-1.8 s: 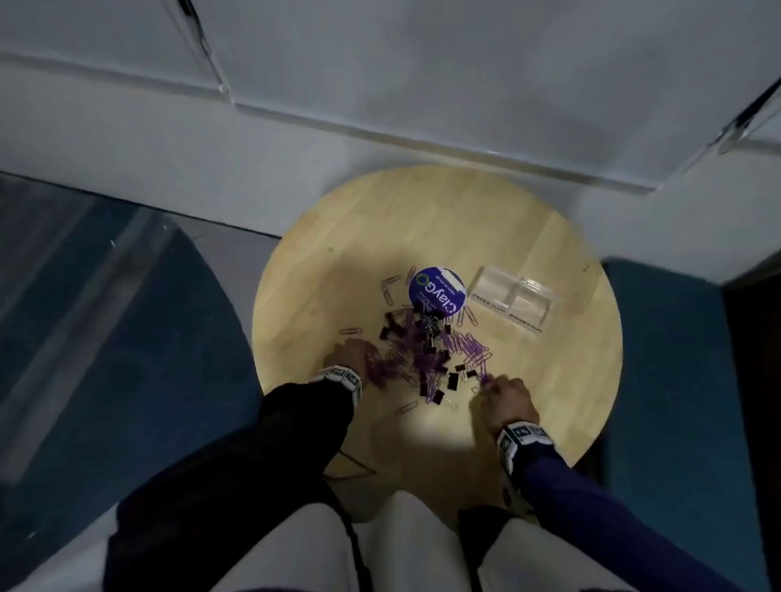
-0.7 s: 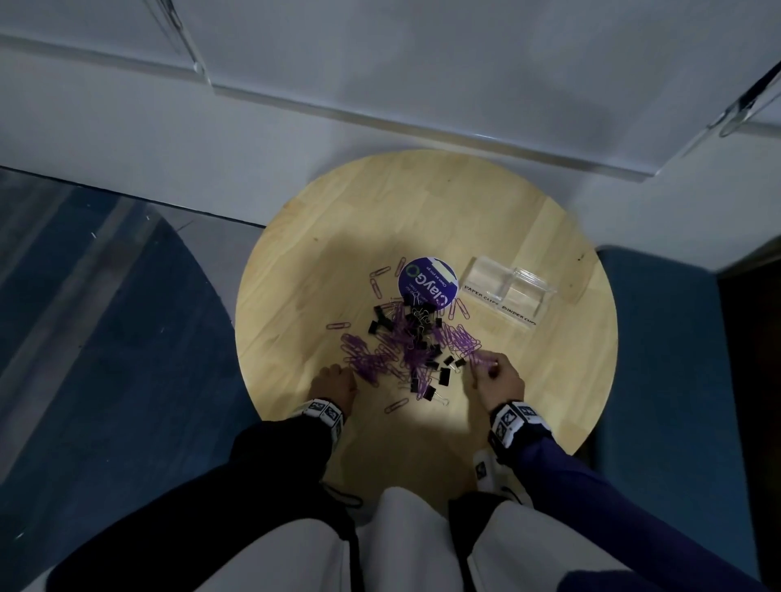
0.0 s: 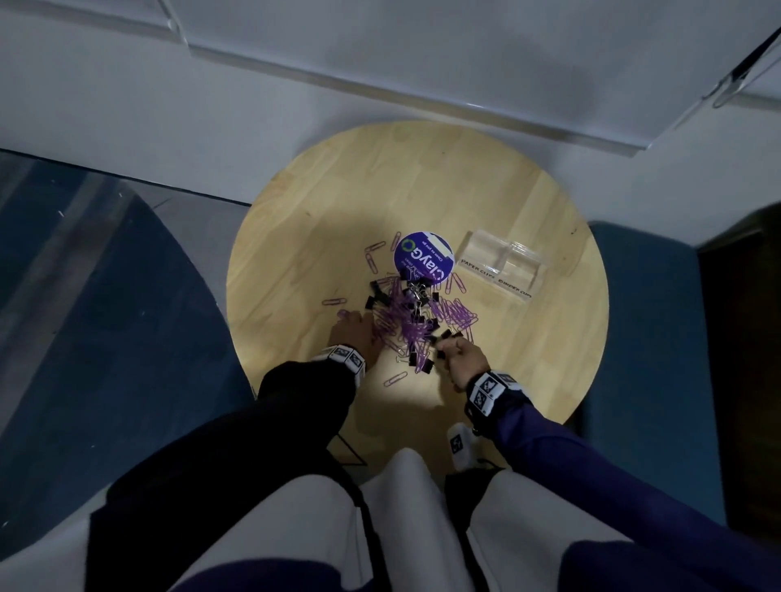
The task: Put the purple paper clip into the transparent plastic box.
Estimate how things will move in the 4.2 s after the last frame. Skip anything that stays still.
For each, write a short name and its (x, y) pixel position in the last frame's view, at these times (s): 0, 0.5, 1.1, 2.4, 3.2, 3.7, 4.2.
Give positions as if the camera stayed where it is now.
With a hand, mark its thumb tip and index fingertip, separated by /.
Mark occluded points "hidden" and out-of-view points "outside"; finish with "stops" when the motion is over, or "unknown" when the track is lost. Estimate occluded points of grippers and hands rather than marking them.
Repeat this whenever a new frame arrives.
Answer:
left hand: (379, 339)/(366, 321) (365, 336)/(363, 324) (343, 321)/(344, 353) (329, 363)/(324, 354) (344, 336)/(353, 311) (365, 327)/(385, 293) (454, 253)/(483, 208)
right hand: (450, 344)/(439, 348) (422, 348)/(433, 347) (429, 350)/(435, 356) (422, 343)/(425, 360) (399, 383)/(398, 382) (406, 365)/(412, 371) (504, 277)/(501, 288)

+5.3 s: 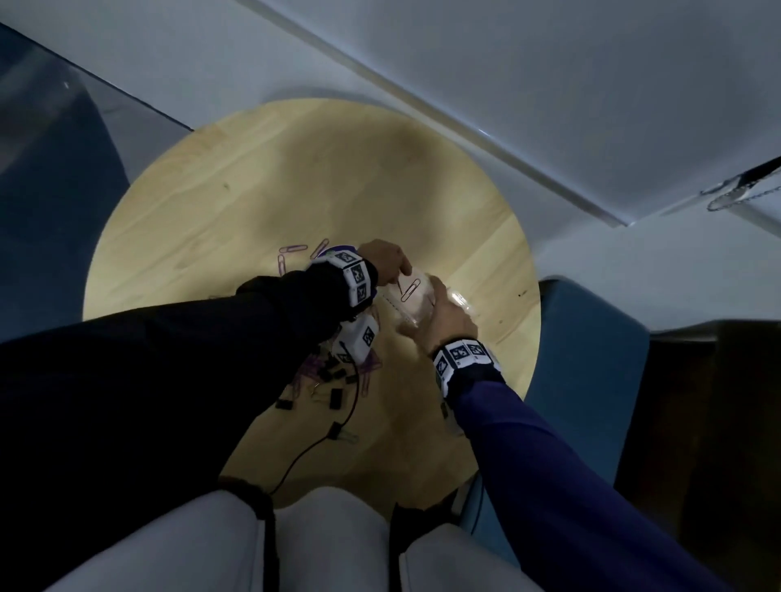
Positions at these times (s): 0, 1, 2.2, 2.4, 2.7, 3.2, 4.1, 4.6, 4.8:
transparent plastic box: (427, 305) (435, 310) (435, 310) (436, 318) (425, 292) stops
bunch of purple paper clips: hidden (476, 284) hidden hidden hidden hidden hidden (395, 283) (395, 283)
left hand: (391, 269)/(402, 276) (359, 237)/(360, 232) (425, 269)/(433, 267) (426, 290)/(426, 299) (421, 288)/(425, 294) (405, 246)/(421, 268) (221, 305)/(217, 305) (217, 318)/(220, 307) (232, 318)/(231, 295)
right hand: (397, 324)/(434, 277) (458, 281)/(456, 283) (466, 254)/(468, 262) (464, 261)/(460, 273) (435, 283)/(438, 289) (426, 287)/(425, 292) (377, 269)/(369, 259) (314, 260)/(303, 255) (313, 256)/(310, 258)

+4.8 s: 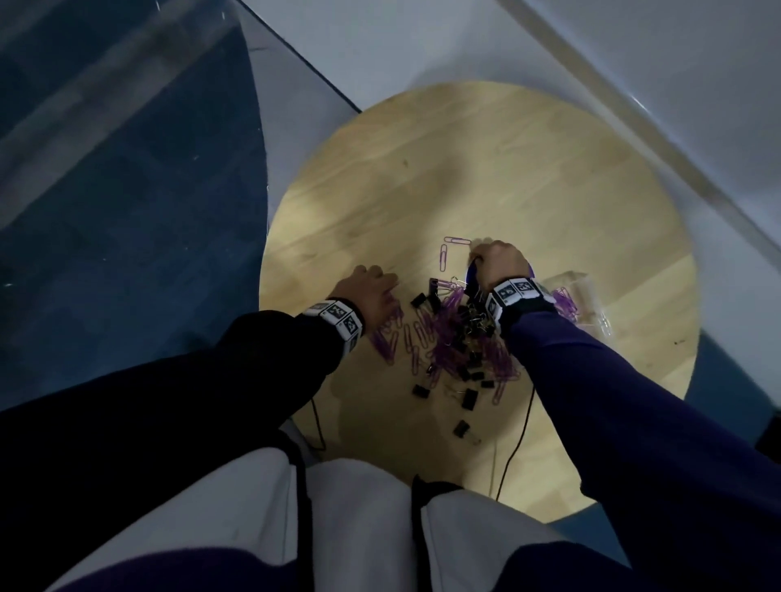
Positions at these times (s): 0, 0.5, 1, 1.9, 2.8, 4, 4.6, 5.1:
bunch of purple paper clips: hidden hidden (453, 241) (487, 244) (514, 247) hidden (517, 304) (472, 417)
bunch of purple paper clips: (387, 332) (387, 332) (387, 332) (387, 332) (387, 332) (387, 332) (387, 332) (391, 347)
left hand: (397, 299)/(394, 274) (401, 302)/(392, 291) (384, 288)/(384, 287) (357, 293)/(362, 291) (401, 302)/(393, 300) (379, 304)/(379, 308) (379, 306)/(378, 313) (387, 353)/(390, 329)
right hand: (486, 256)/(477, 255) (490, 225)/(473, 238) (442, 249)/(457, 231) (486, 246)/(479, 244) (519, 257)/(520, 260) (494, 265)/(492, 262) (518, 281)/(513, 300) (473, 397)/(467, 422)

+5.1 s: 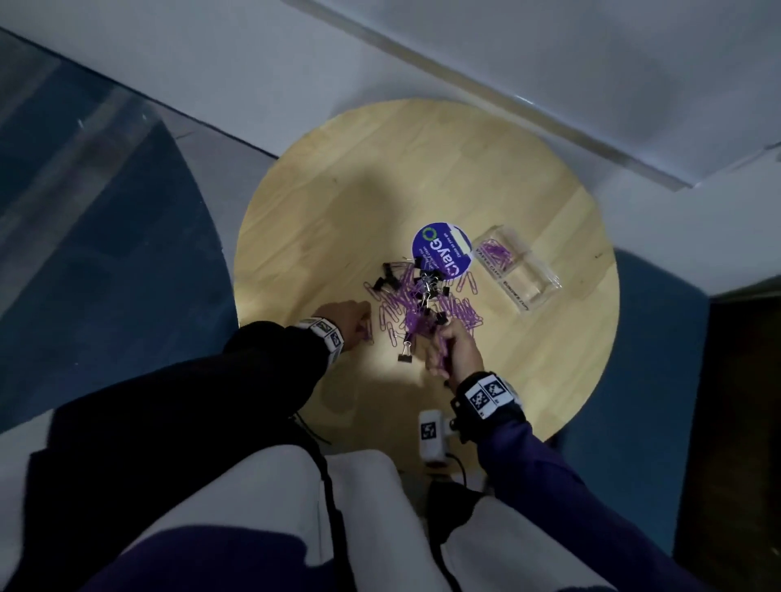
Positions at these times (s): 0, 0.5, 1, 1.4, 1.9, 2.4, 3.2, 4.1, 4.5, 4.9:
bunch of purple paper clips: (444, 348) hidden hidden hidden (411, 336) (409, 330) (405, 321) (521, 260) (513, 258) (506, 256)
bunch of purple paper clips: (366, 327) (364, 319) (340, 317) (343, 322) (344, 318) (351, 318) (347, 332) hidden hidden hidden
left hand: (365, 333)/(362, 315) (367, 321)/(357, 316) (321, 304)/(330, 320) (336, 311)/(329, 323) (325, 301)/(336, 314) (350, 331)/(351, 300) (344, 337)/(333, 331) (447, 283)/(435, 287) (513, 238)/(498, 250) (517, 258)/(508, 253)
right hand: (440, 334)/(441, 352) (441, 356)/(417, 362) (384, 329)/(394, 338) (388, 337)/(393, 342) (406, 326)/(407, 330) (371, 321)/(386, 329) (395, 322)/(396, 332) (527, 250)/(530, 254) (539, 230)/(532, 234) (560, 263)/(545, 266)

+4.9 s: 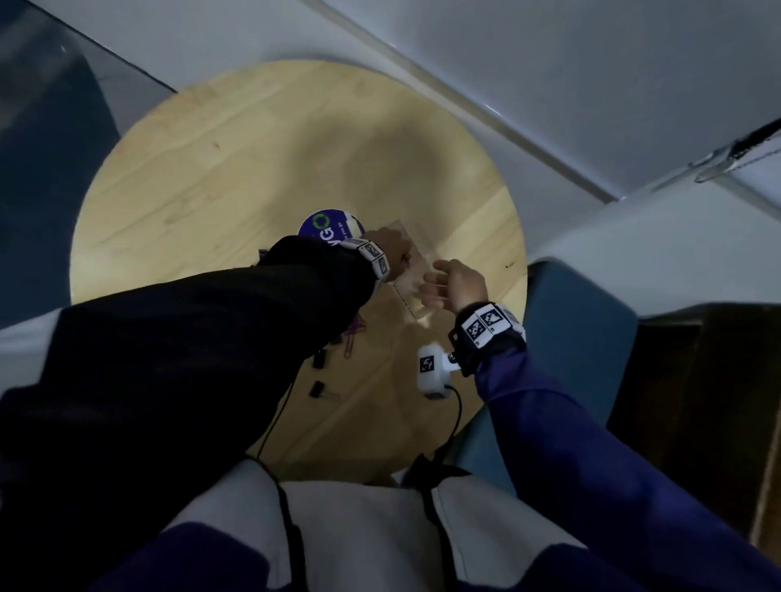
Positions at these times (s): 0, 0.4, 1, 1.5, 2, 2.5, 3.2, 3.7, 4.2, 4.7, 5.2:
bunch of purple paper clips: hidden hidden (342, 319) (337, 324) (354, 360) (321, 345) (317, 349) (314, 352) (312, 337) (310, 322) (308, 307)
left hand: (407, 259)/(403, 252) (350, 226)/(361, 223) (270, 345)/(284, 315) (229, 325)/(247, 302) (257, 311)/(265, 302) (213, 273)/(224, 275) (206, 315)/(179, 325) (225, 325)/(231, 312) (217, 304)/(210, 306) (193, 275)/(191, 286) (236, 283)/(224, 276)
right hand: (445, 272)/(433, 272) (413, 291)/(400, 288) (345, 336)/(348, 312) (345, 334)/(347, 316) (354, 368)/(337, 364) (319, 334)/(313, 337) (291, 332)/(287, 321) (315, 336)/(301, 351) (295, 314)/(284, 322) (284, 331)/(286, 330) (320, 315)/(306, 327)

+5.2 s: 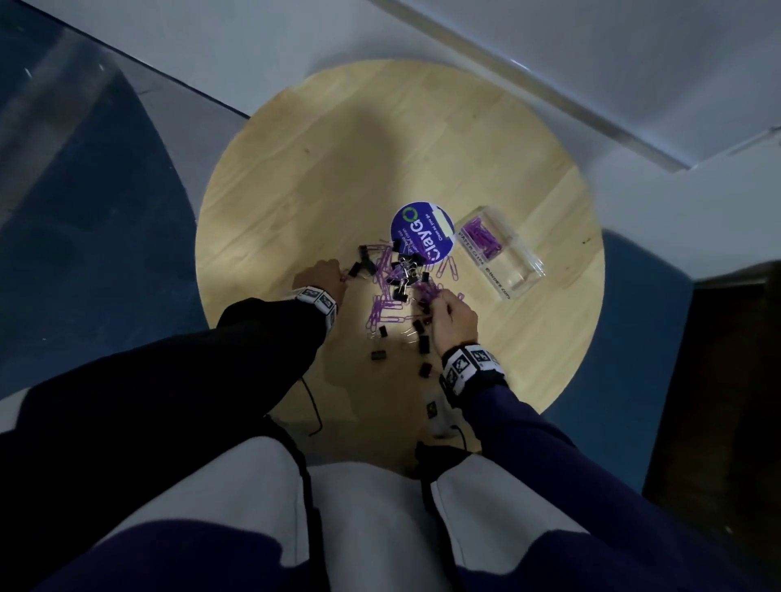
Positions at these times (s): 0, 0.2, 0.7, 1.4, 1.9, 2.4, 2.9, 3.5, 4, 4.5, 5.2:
bunch of purple paper clips: (430, 294) (475, 269) (508, 228) (529, 238) (488, 237) stops
left hand: (346, 279)/(331, 273) (345, 296)/(325, 286) (428, 239)/(409, 245) (494, 241)/(488, 223) (444, 232)/(451, 229) (361, 317)/(367, 311) (356, 343)/(359, 326) (366, 321)/(357, 313) (367, 323)/(354, 316) (355, 327)/(346, 321) (361, 303)/(357, 309)
right hand: (438, 300)/(431, 313) (483, 276)/(477, 288) (509, 228)/(507, 250) (543, 232)/(548, 247) (500, 225)/(500, 245) (512, 221)/(502, 211) (447, 351)/(445, 333) (457, 348)/(465, 344) (453, 346)/(451, 333) (462, 345)/(457, 329) (481, 329)/(469, 334)

